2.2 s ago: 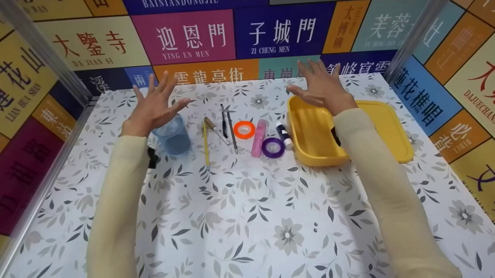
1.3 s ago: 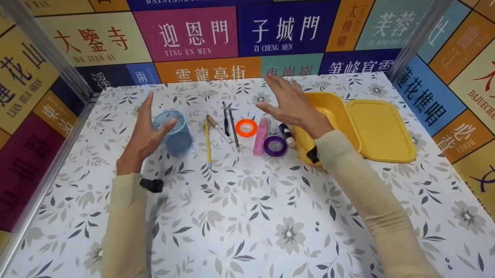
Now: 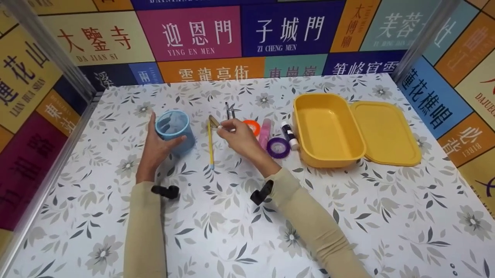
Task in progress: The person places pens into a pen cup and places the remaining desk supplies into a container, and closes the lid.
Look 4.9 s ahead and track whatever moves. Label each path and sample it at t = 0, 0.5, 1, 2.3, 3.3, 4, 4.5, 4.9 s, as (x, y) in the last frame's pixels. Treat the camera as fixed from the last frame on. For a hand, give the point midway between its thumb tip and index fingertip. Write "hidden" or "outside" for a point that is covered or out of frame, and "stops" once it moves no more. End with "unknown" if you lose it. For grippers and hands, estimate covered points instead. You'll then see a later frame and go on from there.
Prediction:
yellow pencil: (211, 144) (211, 144) (211, 144) (211, 145) (216, 131) (215, 116) (209, 101) (197, 91)
right hand: (224, 124) (217, 138) (216, 150) (223, 151) (232, 128) (229, 94) (222, 73) (211, 59)

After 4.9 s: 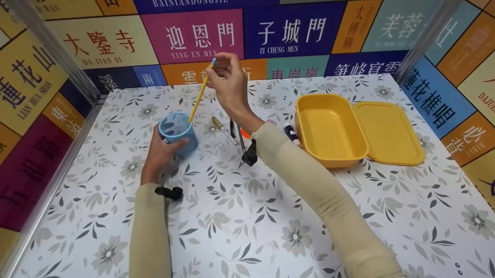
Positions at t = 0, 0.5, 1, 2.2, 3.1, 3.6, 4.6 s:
yellow pencil: (201, 93) (189, 95) (187, 112) (188, 124) (183, 120) stops
right hand: (215, 61) (199, 64) (196, 82) (195, 100) (209, 98) (233, 119) (245, 138)

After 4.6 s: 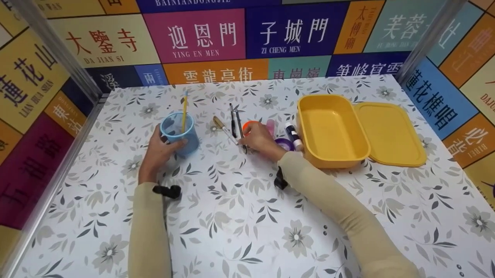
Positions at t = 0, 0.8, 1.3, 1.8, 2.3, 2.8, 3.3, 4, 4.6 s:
black pencil: (241, 130) (238, 130) (243, 129) (248, 113) (250, 105) (238, 99) (214, 92) (193, 94) (193, 107)
right hand: (246, 137) (249, 142) (254, 132) (258, 109) (264, 81) (247, 68) (224, 60) (206, 65) (203, 79)

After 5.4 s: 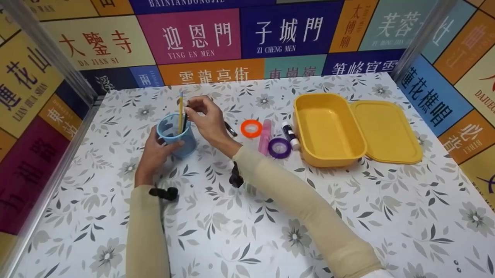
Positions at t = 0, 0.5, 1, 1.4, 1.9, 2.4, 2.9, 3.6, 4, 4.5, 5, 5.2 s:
black and clear pen: (230, 129) (230, 129) (230, 129) (230, 129) (230, 129) (224, 122) (224, 124) (226, 113) (224, 114) (222, 115) (221, 107) (219, 102)
right hand: (192, 103) (204, 108) (228, 113) (235, 117) (233, 119) (235, 123) (237, 123) (239, 117) (239, 117) (234, 108) (230, 89) (227, 82)

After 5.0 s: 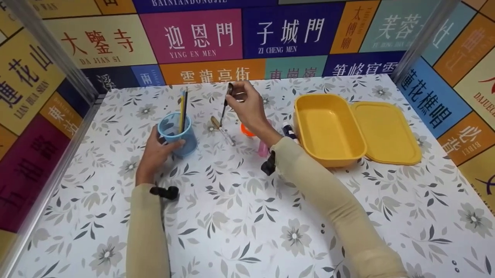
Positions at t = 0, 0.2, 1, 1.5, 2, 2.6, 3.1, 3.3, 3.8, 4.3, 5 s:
black and clear pen: (225, 105) (222, 101) (197, 94) (187, 103) (189, 109) (188, 116) (188, 119) stops
right hand: (232, 89) (229, 82) (202, 70) (196, 77) (198, 86) (195, 97) (196, 101) (194, 103) (194, 105) (209, 109) (226, 120)

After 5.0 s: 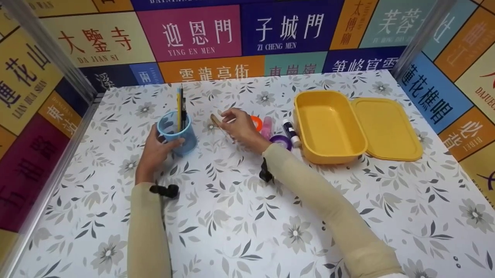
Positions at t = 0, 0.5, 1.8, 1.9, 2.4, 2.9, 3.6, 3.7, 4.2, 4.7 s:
white pen with gold cap: (221, 127) (221, 127) (220, 131) (220, 130) (220, 125) (216, 123) (213, 119) (218, 121) (213, 111) (198, 104)
right hand: (225, 118) (230, 124) (235, 131) (234, 130) (229, 129) (227, 128) (227, 103) (226, 99) (221, 85) (208, 79)

